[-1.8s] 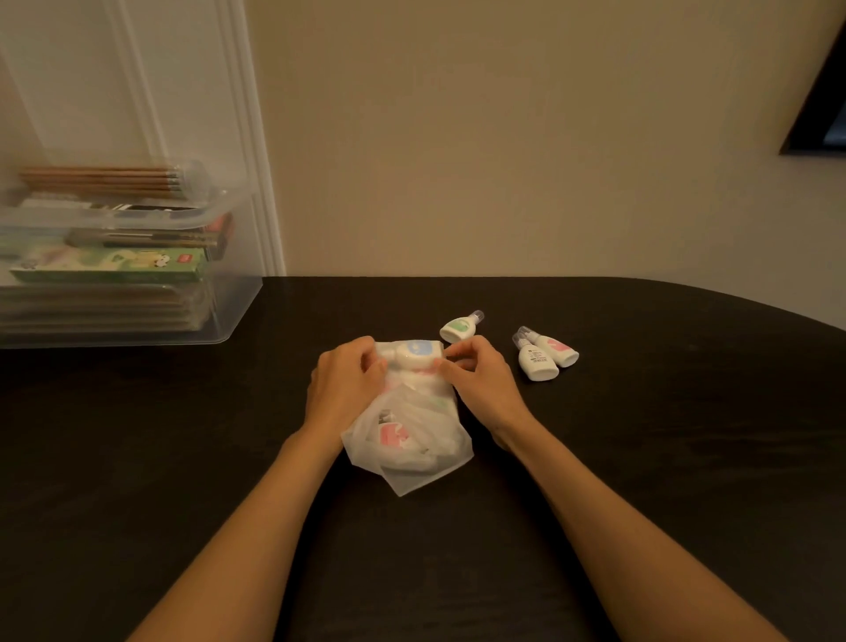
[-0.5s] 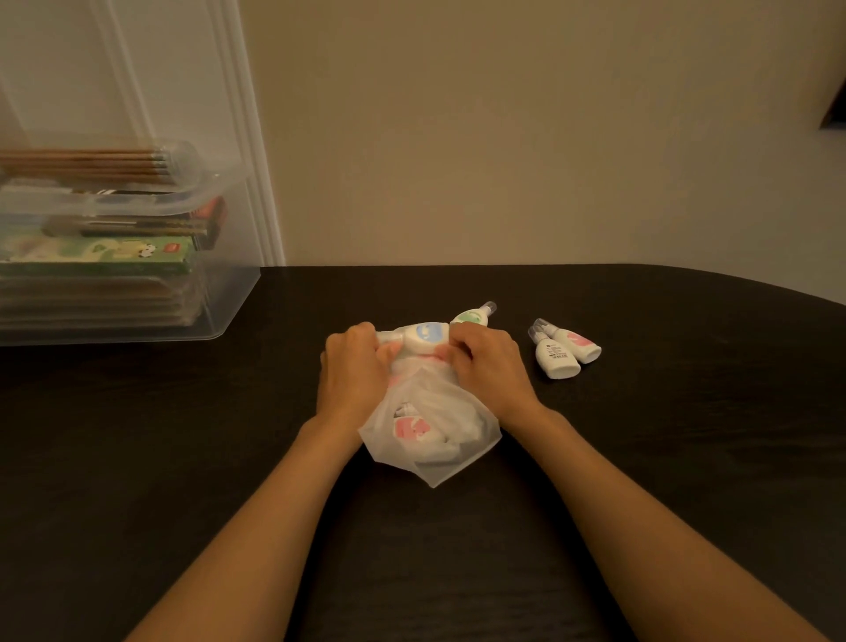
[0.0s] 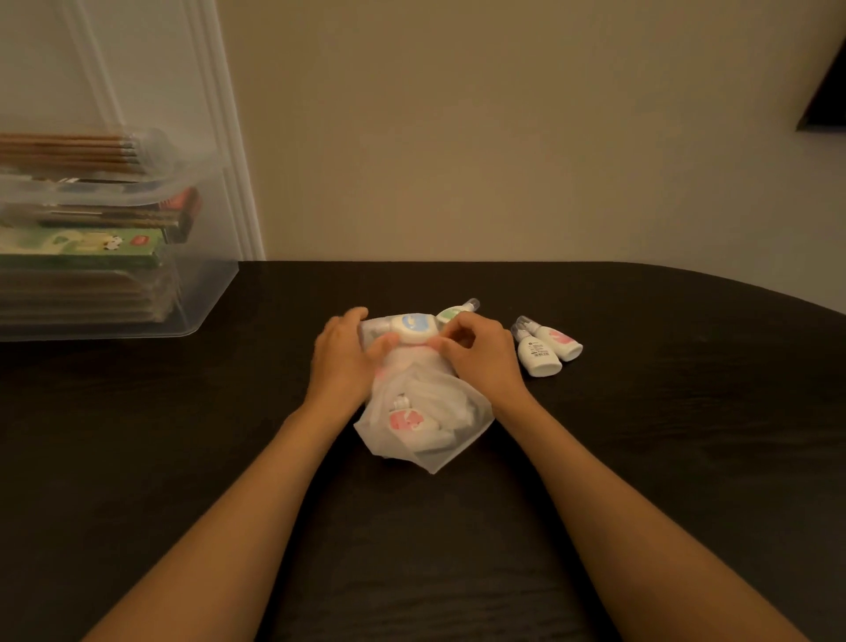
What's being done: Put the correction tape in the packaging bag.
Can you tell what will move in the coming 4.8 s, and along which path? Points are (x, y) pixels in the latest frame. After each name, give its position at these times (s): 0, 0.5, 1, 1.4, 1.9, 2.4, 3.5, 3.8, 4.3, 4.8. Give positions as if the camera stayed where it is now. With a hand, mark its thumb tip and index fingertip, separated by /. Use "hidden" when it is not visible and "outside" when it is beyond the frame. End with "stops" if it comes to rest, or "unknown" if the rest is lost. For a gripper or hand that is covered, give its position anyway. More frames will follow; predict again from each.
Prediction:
translucent plastic packaging bag: (420, 390) (427, 386) (435, 407) (415, 386) (421, 391) (429, 391) (415, 370) (411, 371) (417, 377) (425, 379)
white correction tape with green label: (535, 353) (517, 355) (557, 391) (452, 452) (436, 413) (442, 403) hidden hidden hidden hidden
left hand: (393, 331)/(368, 307) (361, 326)/(347, 314) (467, 409)/(410, 353) (414, 374)/(410, 394) (396, 340)/(395, 357) (423, 402)/(412, 357) (415, 367)/(416, 370) (392, 366)/(403, 366) (423, 391)/(410, 330) (393, 357)/(389, 334)
right hand: (431, 335)/(435, 343) (511, 352)/(514, 328) (530, 327)/(511, 351) (456, 384)/(468, 403) (450, 419)/(457, 411) (456, 391)/(473, 407) (429, 372)/(438, 363) (434, 385)/(436, 368) (467, 370)/(470, 357) (446, 389)/(453, 408)

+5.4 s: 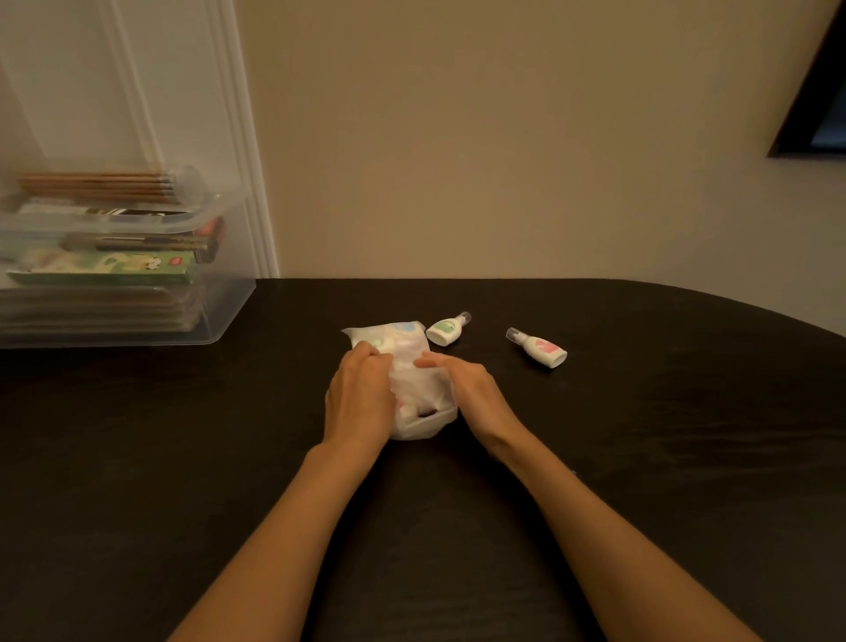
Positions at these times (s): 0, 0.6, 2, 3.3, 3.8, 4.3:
translucent plastic packaging bag: (407, 377) (417, 363) (399, 355) (404, 365) (411, 360) (415, 347)
white correction tape with green label: (379, 343) (383, 326) (385, 326) (382, 333) (384, 325) (388, 315)
white correction tape with pink label: (542, 349) (524, 356) (416, 370) (415, 346) (419, 336) (421, 323)
left hand: (388, 377)/(386, 347) (427, 368)/(407, 328) (377, 354)/(379, 366) (373, 375)/(375, 345) (390, 366)/(384, 337) (393, 348)/(388, 320)
right hand: (424, 360)/(406, 360) (513, 350)/(521, 338) (436, 381)/(425, 362) (441, 381)/(426, 381) (488, 355)/(476, 321) (463, 330)/(458, 321)

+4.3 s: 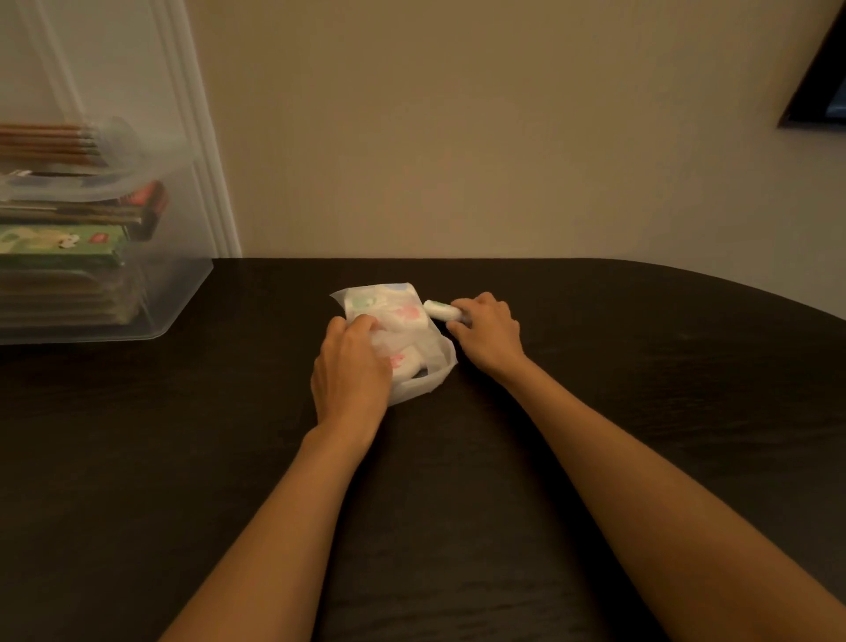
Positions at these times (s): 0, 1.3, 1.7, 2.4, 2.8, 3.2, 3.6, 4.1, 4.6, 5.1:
translucent plastic packaging bag: (400, 339) (396, 344) (401, 339) (405, 347) (403, 342) (410, 345) (413, 346) (413, 359) stops
white correction tape with green label: (444, 311) (419, 364) (406, 354) (384, 336) (386, 322) (395, 321) (401, 321) (395, 329) stops
left hand: (375, 341)/(369, 308) (407, 370)/(403, 327) (394, 357)/(385, 320) (378, 358)/(359, 318) (365, 348)/(373, 313) (384, 362)/(386, 319) (382, 357)/(385, 315) (383, 407)/(384, 352) (395, 410)/(366, 365) (390, 399)/(379, 354)
right hand: (453, 317)/(448, 307) (422, 366)/(437, 317) (447, 364)/(443, 371) (458, 401)/(455, 409) (443, 402)/(437, 415) (461, 389)/(448, 398) (453, 377)/(458, 382) (442, 420)/(440, 382) (474, 380)/(474, 393) (469, 393)/(470, 404)

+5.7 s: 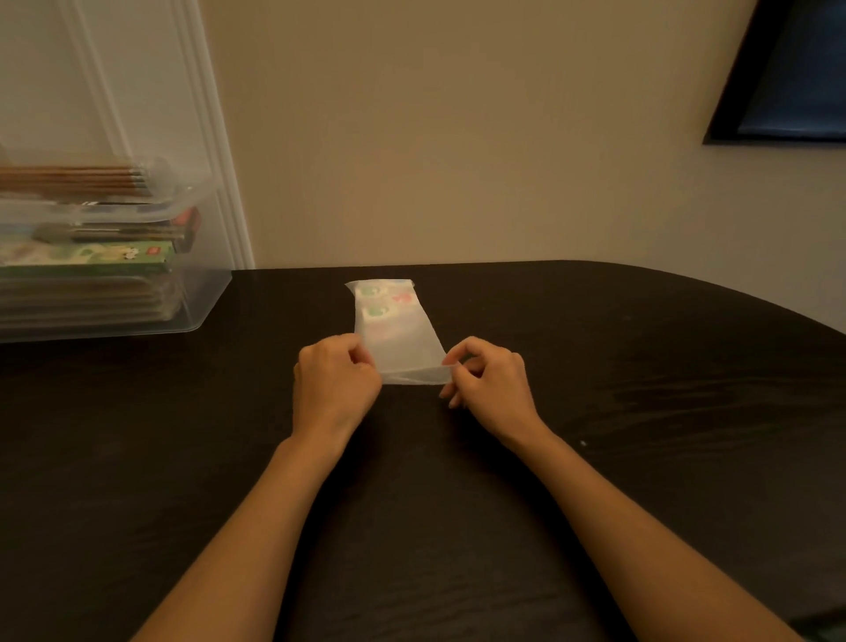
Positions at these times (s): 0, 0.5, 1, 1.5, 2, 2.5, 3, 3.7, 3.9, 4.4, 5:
translucent plastic packaging bag: (397, 332) (395, 334) (398, 339) (396, 342) (394, 332) (394, 329) (389, 319) (388, 320) (387, 317) (391, 312) (402, 326)
white correction tape with green label: (377, 311) (377, 310) (379, 313) (376, 314) (376, 311) hidden hidden hidden hidden hidden (412, 325)
left hand: (358, 359)/(371, 361) (375, 362)/(369, 340) (351, 363)/(373, 354) (371, 382)/(374, 375) (365, 358)/(360, 360) (362, 368)/(345, 330) (356, 350)/(353, 336) (366, 352)/(354, 316) (366, 355)/(361, 317) (383, 340)/(390, 335) (390, 325)/(400, 316)
right hand: (450, 361)/(438, 359) (437, 358)/(440, 361) (469, 366)/(467, 384) (451, 375)/(444, 370) (451, 343)/(446, 349) (445, 366)/(439, 328) (439, 338)/(432, 328) (423, 345)/(418, 317) (428, 331)/(425, 327) (442, 320)/(445, 335) (459, 329)/(453, 329)

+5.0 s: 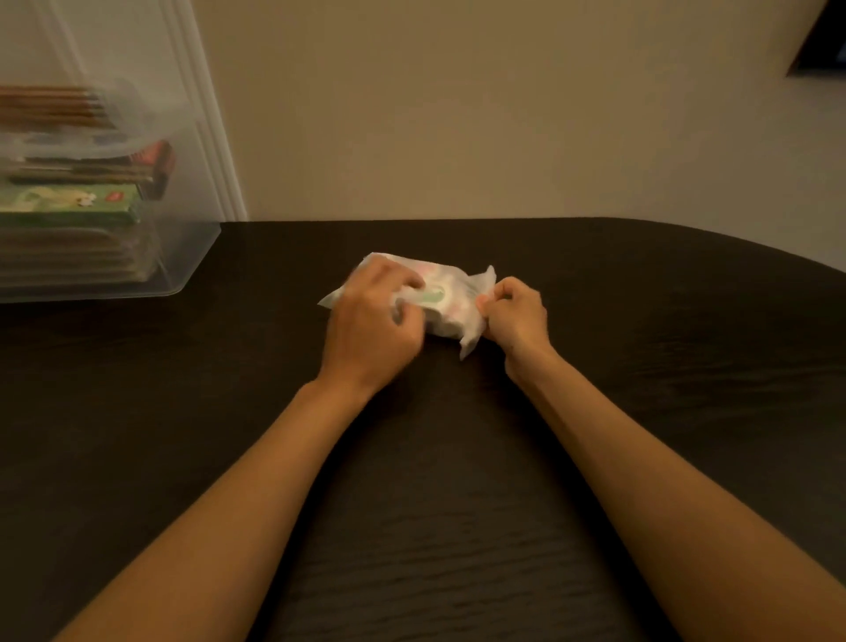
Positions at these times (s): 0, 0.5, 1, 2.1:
translucent plastic packaging bag: (420, 297) (404, 253) (206, 32) (81, 176)
white correction tape with green label: hidden (369, 260) (156, 42) (41, 185)
white correction tape with pink label: hidden (401, 230) (196, 7) (91, 160)
white correction tape with green label: (432, 295) (420, 258) (235, 48) (115, 193)
left hand: (407, 296)/(419, 286) (355, 224)/(365, 244) outside/(155, 22) (27, 120)/(36, 153)
right hand: (487, 300)/(479, 299) (458, 255)/(455, 247) (276, 38)/(260, 9) (145, 135)/(147, 140)

